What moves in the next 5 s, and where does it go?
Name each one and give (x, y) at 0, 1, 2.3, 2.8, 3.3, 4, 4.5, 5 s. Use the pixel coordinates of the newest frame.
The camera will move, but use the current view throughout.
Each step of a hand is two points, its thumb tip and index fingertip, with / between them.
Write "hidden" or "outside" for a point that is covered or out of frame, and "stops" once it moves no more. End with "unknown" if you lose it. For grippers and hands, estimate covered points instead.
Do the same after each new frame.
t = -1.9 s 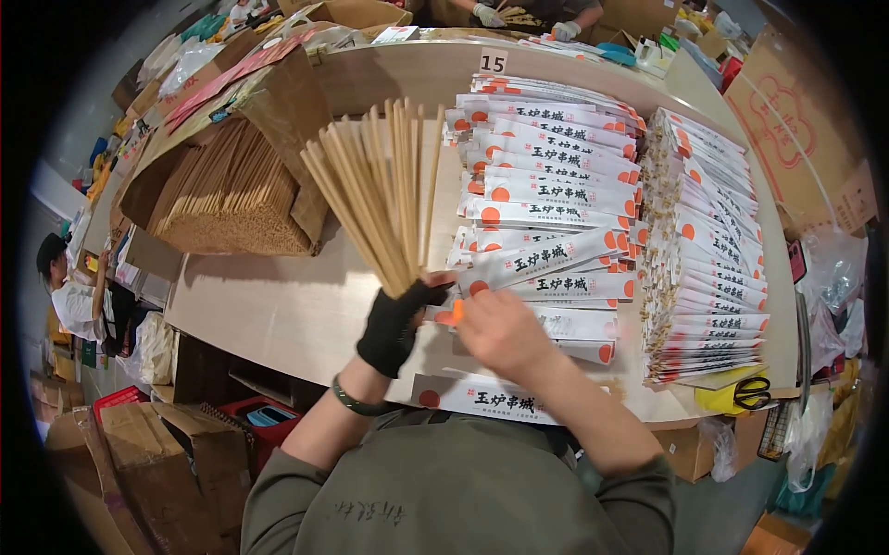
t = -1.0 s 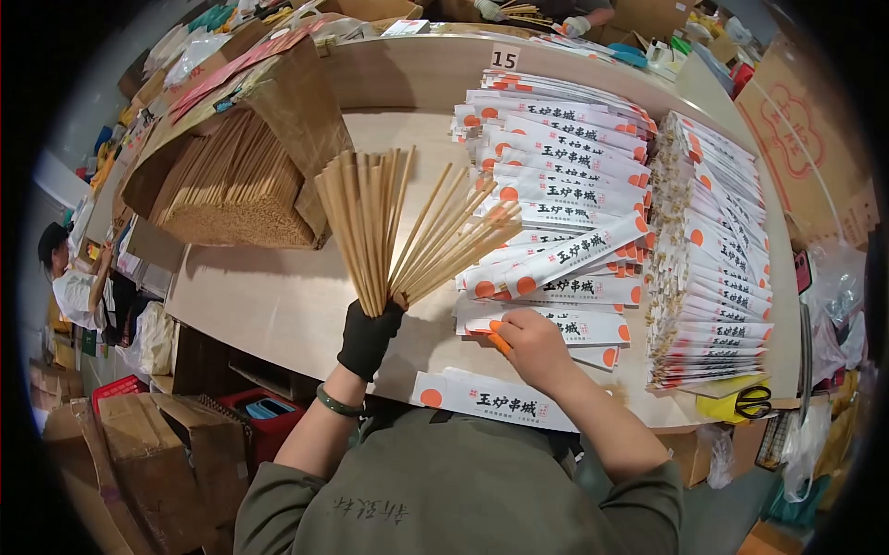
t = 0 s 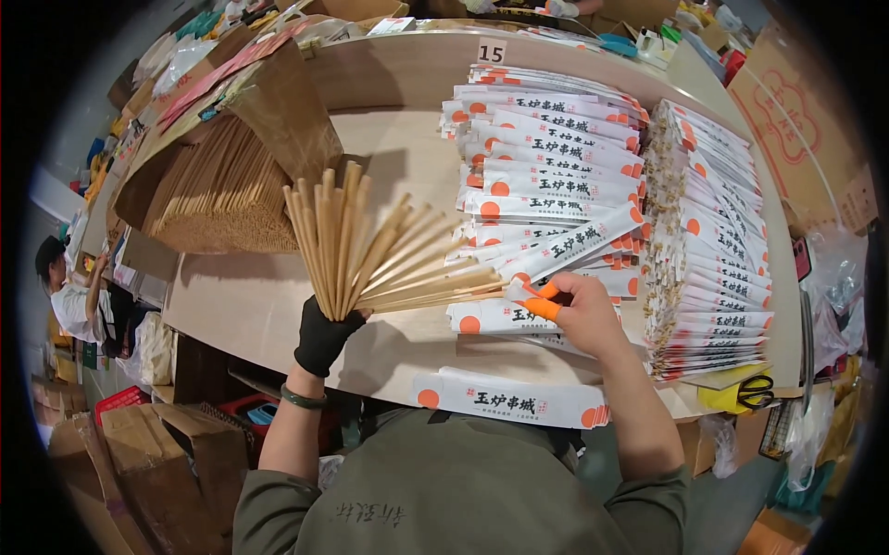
bundle of bamboo chopsticks: (354, 253) (389, 224) (382, 206) (370, 240) (387, 201) (383, 219) (388, 243) (418, 186)
printed paper chopstick sleeve: (569, 308) (565, 248) (565, 248) (565, 248) (565, 248) hidden hidden hidden
printed paper chopstick sleeve: hidden (554, 323) (576, 218) (576, 218) (576, 218) hidden hidden hidden
printed paper chopstick sleeve: hidden hidden (550, 322) (568, 299) (559, 286) (575, 227) stops
printed paper chopstick sleeve: hidden hidden hidden hidden hidden (554, 325) (565, 293) (554, 254)
left hand: (368, 315)/(356, 295) (401, 292)/(400, 292) (401, 273)/(401, 275) (381, 301)/(374, 297) (420, 288)/(423, 284) (389, 285)/(389, 287) (380, 306)/(373, 312) (432, 268)/(438, 260)
right hand: (531, 309)/(538, 307) (505, 344)/(502, 335) (503, 344)/(495, 328) (528, 292)/(542, 292) (484, 311)/(486, 297) (497, 338)/(504, 328) (522, 287)/(534, 288) (470, 310)/(468, 287)

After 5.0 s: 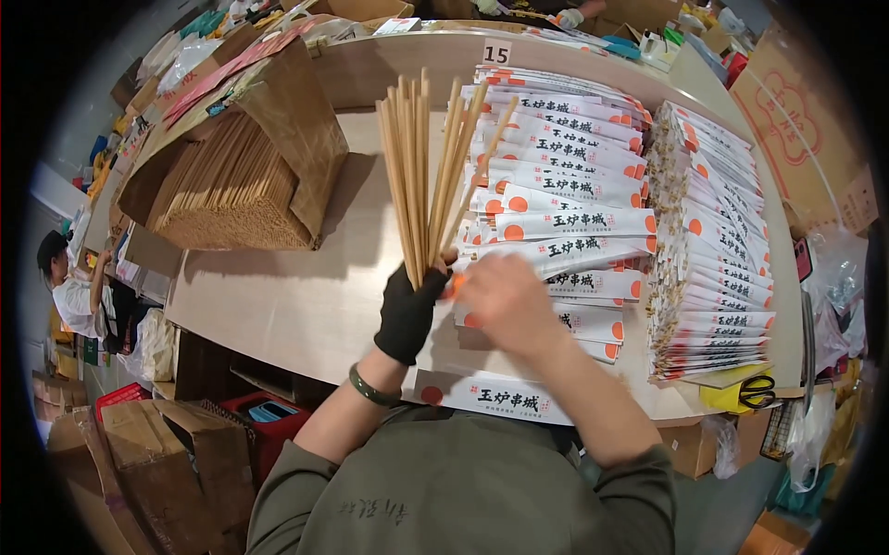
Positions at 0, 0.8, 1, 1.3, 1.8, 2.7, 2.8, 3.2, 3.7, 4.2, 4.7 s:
bundle of bamboo chopsticks: (424, 185) (379, 233) (387, 239) (401, 240) (366, 184) (377, 236) (371, 238) (384, 240) (424, 196) (397, 217) (374, 243)
printed paper chopstick sleeve: (558, 253) (551, 215) (551, 215) (551, 215) (551, 215) hidden hidden hidden hidden hidden hidden
printed paper chopstick sleeve: hidden (562, 302) (569, 298) (558, 299) (564, 256) (581, 225) stops
printed paper chopstick sleeve: hidden hidden hidden hidden hidden (559, 303) (572, 297) (584, 299) (555, 261) (561, 186) (561, 186)
printed paper chopstick sleeve: hidden hidden hidden hidden hidden hidden hidden hidden hidden (557, 326) (571, 302)
left hand: (437, 266)/(443, 258) (385, 298)/(379, 303) (381, 308)/(373, 312) (381, 298)/(375, 296) (414, 256)/(431, 255) (387, 301)/(386, 304) (382, 305)/(381, 308) (372, 310)/(370, 308) (435, 271)/(446, 272) (413, 281)/(412, 285) (374, 304)/(369, 304)
right hand: (474, 308)/(472, 285) (526, 297)/(538, 297) (533, 293)/(543, 290) (530, 297)/(531, 280) (485, 293)/(483, 283) (525, 304)/(533, 301) (537, 290)/(548, 291) (549, 295)/(559, 292) (490, 304)/(488, 291) (500, 339)/(497, 330) (530, 295)/(538, 287)

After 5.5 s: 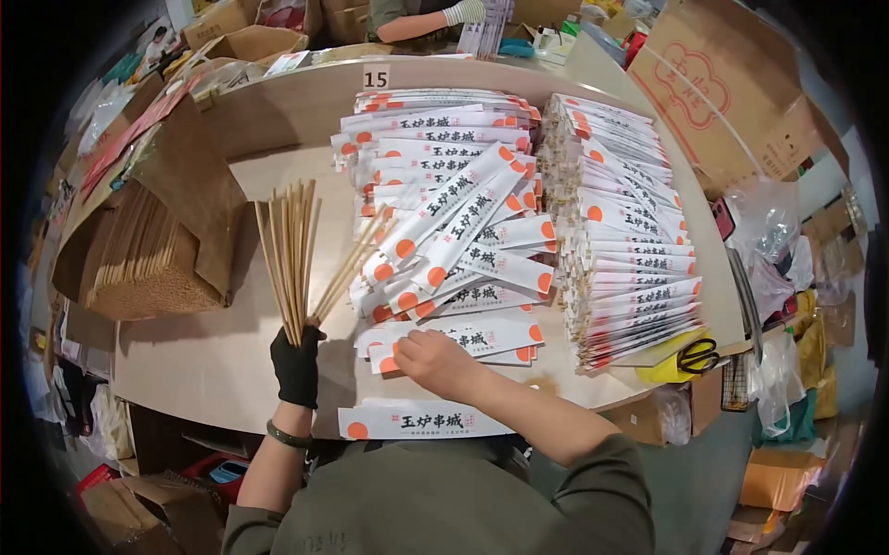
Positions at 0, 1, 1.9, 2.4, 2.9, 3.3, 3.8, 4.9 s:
bundle of bamboo chopsticks: (296, 261) (254, 242) (281, 275) (285, 302) (310, 315) (276, 259) (283, 290) (299, 266)
printed paper chopstick sleeve: (461, 340) (449, 211) (460, 240) (460, 240) (460, 240) hidden hidden hidden
printed paper chopstick sleeve: hidden hidden (477, 350) (465, 337) (460, 332) (427, 264) (427, 264) hidden
printed paper chopstick sleeve: hidden hidden hidden hidden hidden hidden (459, 342) (454, 250)
left hand: (312, 322)/(316, 323) (310, 298)/(321, 293) (292, 330)/(294, 337) (297, 365)/(295, 366) (294, 369)/(292, 360) (308, 318)/(314, 321) (302, 346)/(304, 354) (309, 320)/(315, 326)
right hand: (411, 369)/(412, 363) (395, 297)/(392, 272) (410, 375)/(415, 371) (430, 339)/(443, 335) (435, 342)/(429, 330) (411, 344)/(407, 335) (419, 354)/(424, 347) (425, 370)/(416, 361)

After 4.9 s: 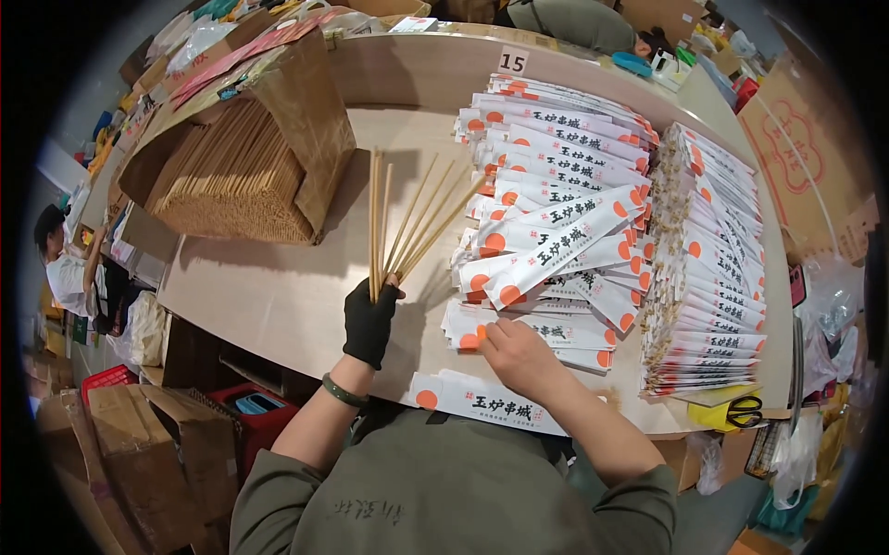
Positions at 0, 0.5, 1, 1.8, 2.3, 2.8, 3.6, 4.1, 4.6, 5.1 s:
bundle of bamboo chopsticks: (397, 225) (375, 249) (397, 219) (387, 251) (373, 264) (379, 268) (395, 241) (367, 259) (430, 229) (417, 259)
printed paper chopstick sleeve: (545, 333) (552, 334) (544, 274) (534, 239) (534, 239) (534, 239) (534, 239) (534, 239) hidden hidden
printed paper chopstick sleeve: hidden hidden hidden (546, 338) (551, 317) (559, 331) (576, 214) stops
printed paper chopstick sleeve: hidden hidden hidden hidden hidden hidden (548, 336) (565, 316) (543, 270) (571, 233)
left hand: (396, 280)/(399, 287) (374, 310)/(369, 315) (423, 292)/(437, 286) (384, 303)/(390, 309) (376, 324)/(370, 324) (362, 324)/(355, 323) (395, 295)/(404, 298) (377, 319)/(375, 322) (421, 296)/(434, 295) (392, 303)/(402, 302)
right hand: (498, 356)/(492, 345) (506, 325)/(518, 324) (475, 317)/(480, 307) (492, 354)/(497, 347) (522, 319)/(527, 316) (521, 336)/(530, 332) (500, 354)/(494, 340) (526, 312)/(534, 310) (473, 327)/(469, 310) (504, 358)/(497, 343)

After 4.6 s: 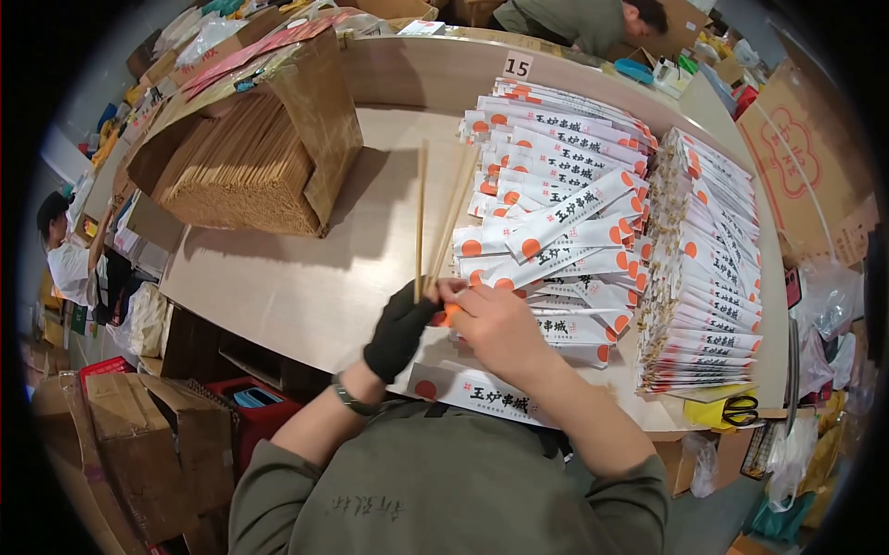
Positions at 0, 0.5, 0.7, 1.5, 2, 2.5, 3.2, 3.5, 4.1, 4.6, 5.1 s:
bundle of bamboo chopsticks: (433, 225) (419, 255) (430, 263) (426, 288) (449, 280) (279, 218) (379, 263) (406, 266) (455, 318) (435, 312) (514, 421)
stack of printed paper sleeves: (556, 330) (556, 330) (556, 330) (556, 330) (556, 330) (556, 330) (525, 335) (530, 343) (533, 345) (545, 331) (526, 403)
stack of printed paper sleeves: (493, 395) (493, 395) (493, 395) (493, 395) (493, 395) (493, 395) (493, 395) (493, 395) (498, 397) (509, 398) (526, 412)
printed paper chopstick sleeve: (542, 266) (569, 232) (569, 232) (569, 232) (569, 232) (567, 177) (562, 229) stops
printed paper chopstick sleeve: hidden (546, 329) (549, 333) (558, 321) (539, 310) (543, 266) (543, 308) stops
left hand: (423, 289)/(436, 289) (394, 297)/(404, 297) (396, 311)/(401, 314) (380, 324)/(373, 335) (435, 278)/(446, 288) (290, 272)/(303, 276) (343, 298)/(342, 293) (376, 303)/(372, 298) (438, 368)/(420, 362) (437, 352)/(425, 358) (458, 400)/(459, 387)
right hand: (473, 321)/(470, 303) (502, 353)/(495, 338) (496, 349)/(496, 338) (521, 317)/(528, 310) (457, 331)/(458, 318) (557, 243)/(548, 196) (514, 357)/(520, 320) (513, 363)/(522, 328) (514, 362)/(526, 329) (527, 349)/(535, 310) (497, 398)/(505, 359)

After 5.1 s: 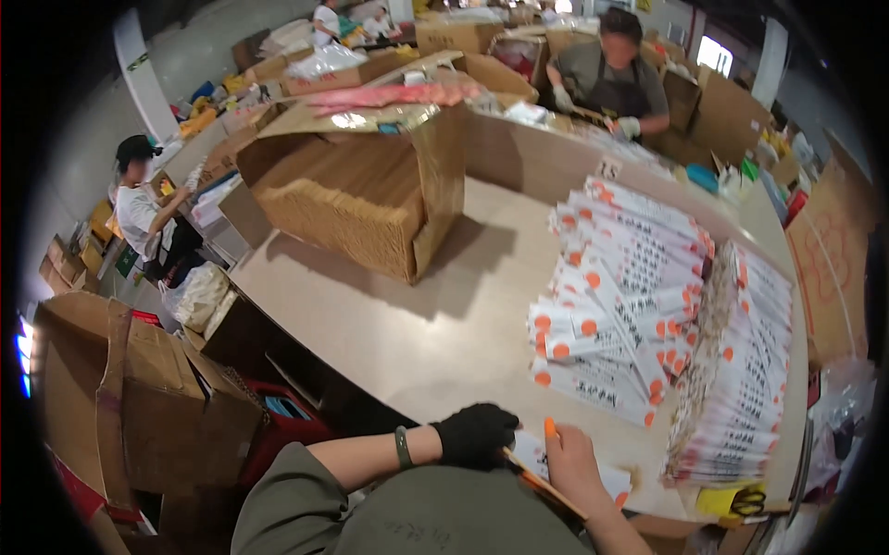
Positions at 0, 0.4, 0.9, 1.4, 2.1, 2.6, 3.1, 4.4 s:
bundle of bamboo chopsticks: (545, 486) (556, 472) (451, 359) (525, 360) hidden hidden hidden hidden
bundle of bamboo chopsticks: hidden hidden hidden hidden hidden hidden (356, 277) (440, 329)
stack of printed paper sleeves: (563, 469) (568, 469) (559, 456) (571, 443) (563, 431) (568, 438) stops
stack of printed paper sleeves: (560, 477) (565, 476) (556, 460) (570, 448) (561, 436) (566, 444) stops
left hand: (498, 458)/(502, 446) (504, 454)/(502, 442) (478, 420)/(481, 397) (492, 412)/(498, 400) (364, 192)/(351, 175) (339, 154)/(349, 150) (391, 333)/(386, 326) (448, 405)/(449, 400)
right hand: (534, 463)/(551, 428) (569, 490)/(571, 461) (629, 485)/(649, 458) (638, 460)/(642, 443) (607, 442)/(613, 431) (525, 480)/(531, 481) unknown

